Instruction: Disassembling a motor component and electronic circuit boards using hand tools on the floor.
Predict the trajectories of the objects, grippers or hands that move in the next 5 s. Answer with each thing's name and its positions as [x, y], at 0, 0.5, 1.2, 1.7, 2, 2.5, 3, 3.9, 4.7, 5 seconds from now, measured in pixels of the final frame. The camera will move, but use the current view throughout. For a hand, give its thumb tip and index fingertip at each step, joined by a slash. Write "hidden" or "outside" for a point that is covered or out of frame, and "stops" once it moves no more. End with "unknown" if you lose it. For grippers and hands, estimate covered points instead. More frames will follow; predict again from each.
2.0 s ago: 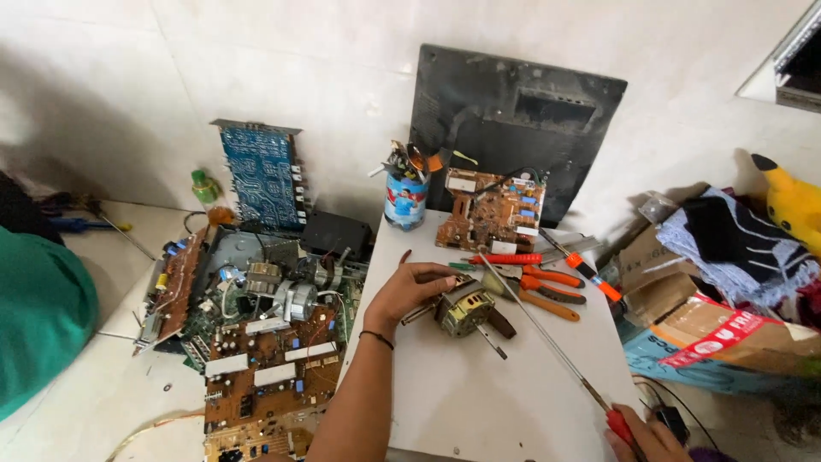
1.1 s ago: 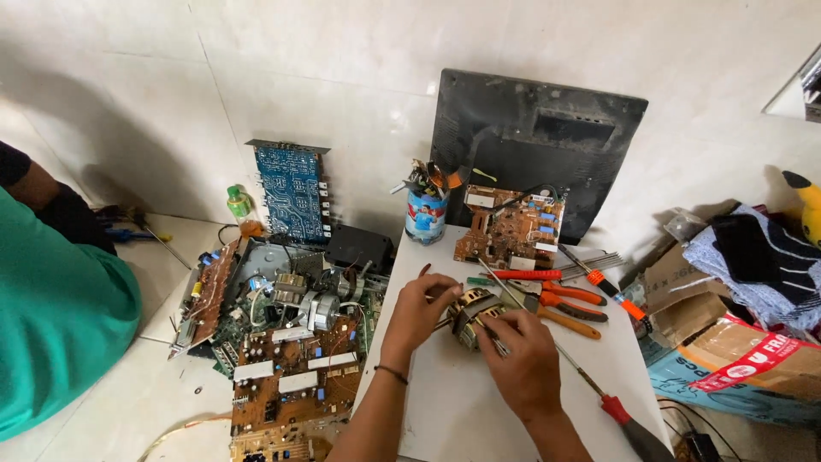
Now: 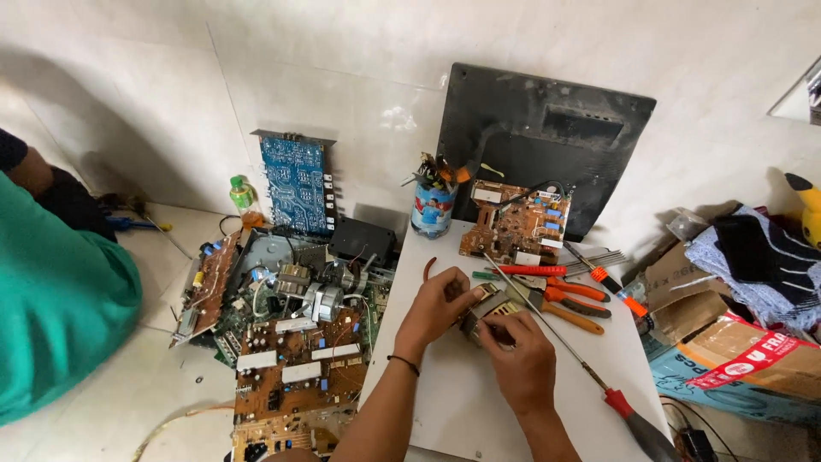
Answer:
right hand: [483, 332]/[487, 322] [498, 315]/[504, 309] [486, 335]/[493, 328] [485, 332]/[489, 322] [483, 331]/[488, 320] [484, 330]/[489, 320] [487, 333]/[492, 323] stops

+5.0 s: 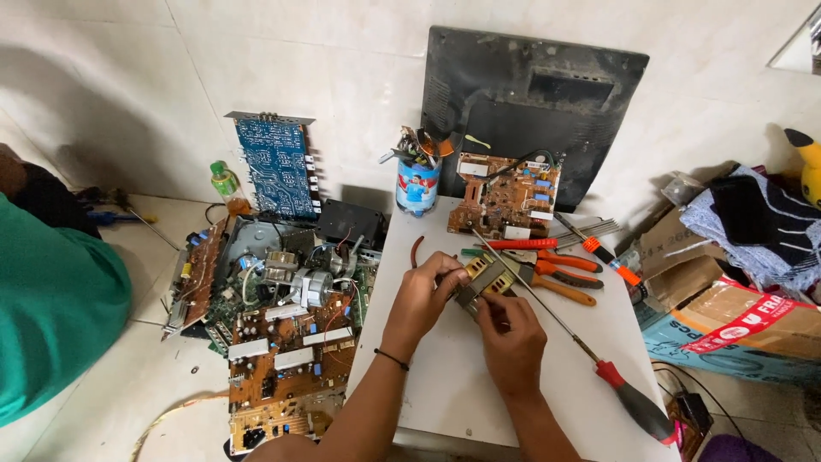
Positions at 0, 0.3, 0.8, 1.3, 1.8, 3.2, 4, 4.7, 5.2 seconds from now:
brass motor end cover: [496, 287] [486, 286] [487, 288] [487, 288] [487, 288] [469, 265] [489, 274] [488, 283] [582, 271]
motor stator with copper windings: [484, 278] [473, 276] [477, 277] [477, 277] [477, 277] [448, 261] [463, 270] [460, 283] [433, 270]
motor housing with rotor and shaft: [473, 268] [463, 262] [466, 264] [466, 264] [466, 264] [425, 264] [442, 275] [436, 277] [412, 272]
left hand: [463, 275]/[460, 277] [456, 273]/[456, 272] [453, 276]/[455, 270] [458, 278]/[459, 264] [460, 279]/[454, 250] [461, 274]/[439, 236] [479, 292]/[458, 244] [442, 266]/[455, 252] [412, 257]/[427, 238]
right hand: [481, 308]/[486, 297] [490, 305]/[496, 294] [472, 295]/[476, 282] [472, 289]/[471, 273] [476, 289]/[476, 276] [510, 285]/[510, 279] [457, 313]/[499, 245] [463, 322]/[491, 253] [571, 287]/[568, 241]

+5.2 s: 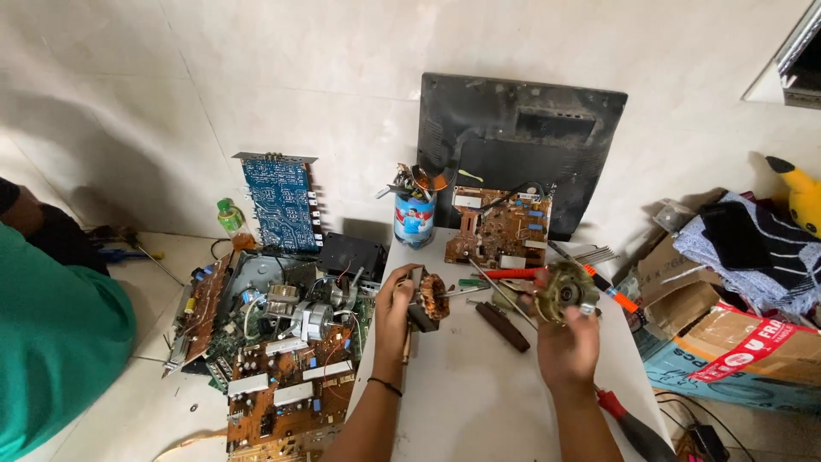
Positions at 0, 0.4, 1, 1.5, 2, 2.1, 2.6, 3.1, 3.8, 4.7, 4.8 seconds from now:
brass motor end cover: [566, 295] [527, 307] [451, 346] stops
motor stator with copper windings: [428, 298] [427, 304] [433, 308] [450, 320] [489, 311] [501, 306] [535, 311] [530, 310] [519, 313] [495, 312] [494, 311]
motor housing with rotor and shaft: [410, 302] [405, 314] [411, 320] [427, 308] [416, 306] [413, 305] [418, 301] [407, 293] [412, 297] [416, 306] [416, 304]
left hand: [410, 287]/[425, 269] [403, 286]/[427, 271] [409, 292]/[432, 274] [437, 303]/[450, 284] [406, 283]/[422, 266] [401, 282]/[417, 262] [410, 286]/[418, 261] [392, 276]/[400, 267] [401, 276]/[405, 270] [408, 277]/[407, 277] [408, 276]/[407, 276]
right hand: [563, 312]/[558, 268] [560, 291]/[506, 281] [462, 327]/[461, 325] [445, 355]/[462, 295] [499, 336]/[501, 289] [524, 325]/[509, 290] [567, 301]/[525, 285] [567, 294]/[527, 295] [557, 294]/[508, 298] [518, 308]/[501, 296] [513, 310]/[504, 299]

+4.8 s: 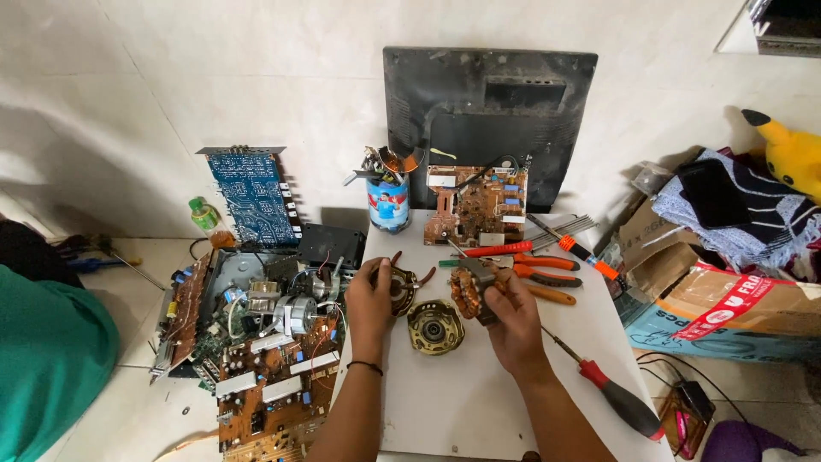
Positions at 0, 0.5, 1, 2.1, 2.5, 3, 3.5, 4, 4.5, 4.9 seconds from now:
motor stator with copper windings: [473, 291] [466, 290] [461, 345] [452, 335] [453, 335] [464, 331] stops
motor housing with rotor and shaft: [396, 290] [404, 275] [378, 273] [394, 280] stops
orange spool of wire: [402, 160] [402, 160] [402, 160] [402, 160] [402, 160] [402, 160] [404, 158] [462, 138] [481, 245] [475, 246]
left hand: [386, 262]/[387, 262] [390, 251]/[394, 251] [361, 252]/[370, 254] [384, 255]/[386, 258] [387, 256]/[389, 255] [389, 252]/[390, 251] [371, 235]/[382, 235] [363, 235]/[367, 231] [475, 249]/[473, 226] [465, 249]/[479, 235]
right hand: [493, 289]/[484, 279] [464, 309]/[482, 258] [466, 368]/[440, 326] [440, 374]/[437, 317] [440, 363]/[433, 319] [454, 360]/[449, 304] [425, 148]/[434, 163] [483, 142]/[480, 154] [496, 249]/[494, 239] [483, 262]/[481, 249]

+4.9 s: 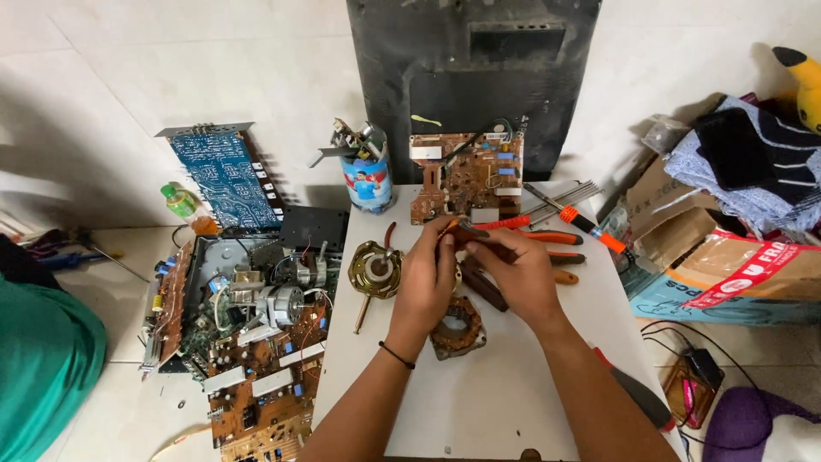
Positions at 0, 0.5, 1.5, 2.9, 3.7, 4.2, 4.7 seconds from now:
orange spool of wire: [459, 232] [455, 235] [452, 248] [474, 265] [449, 244] [438, 230] [443, 241]
left hand: [447, 238]/[462, 220] [446, 234]/[455, 221] [453, 248]/[461, 233] [475, 267]/[485, 254] [455, 244]/[466, 231] [448, 236]/[454, 222] [448, 236]/[457, 222]
right hand: [471, 247]/[468, 232] [507, 230]/[497, 227] [591, 195]/[586, 193] [592, 204]/[563, 187] [494, 248]/[489, 232] [499, 234]/[495, 239] [532, 210]/[528, 212]

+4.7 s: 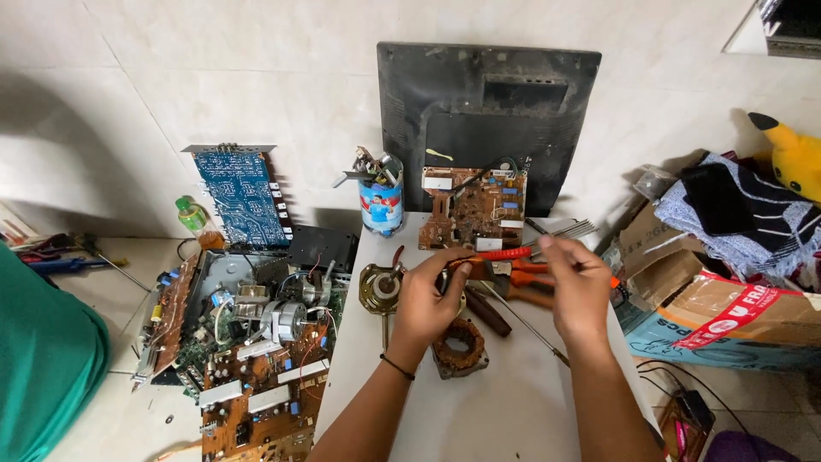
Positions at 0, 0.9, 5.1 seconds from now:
right hand: [541, 243]/[537, 244] [670, 237]/[652, 246] unknown

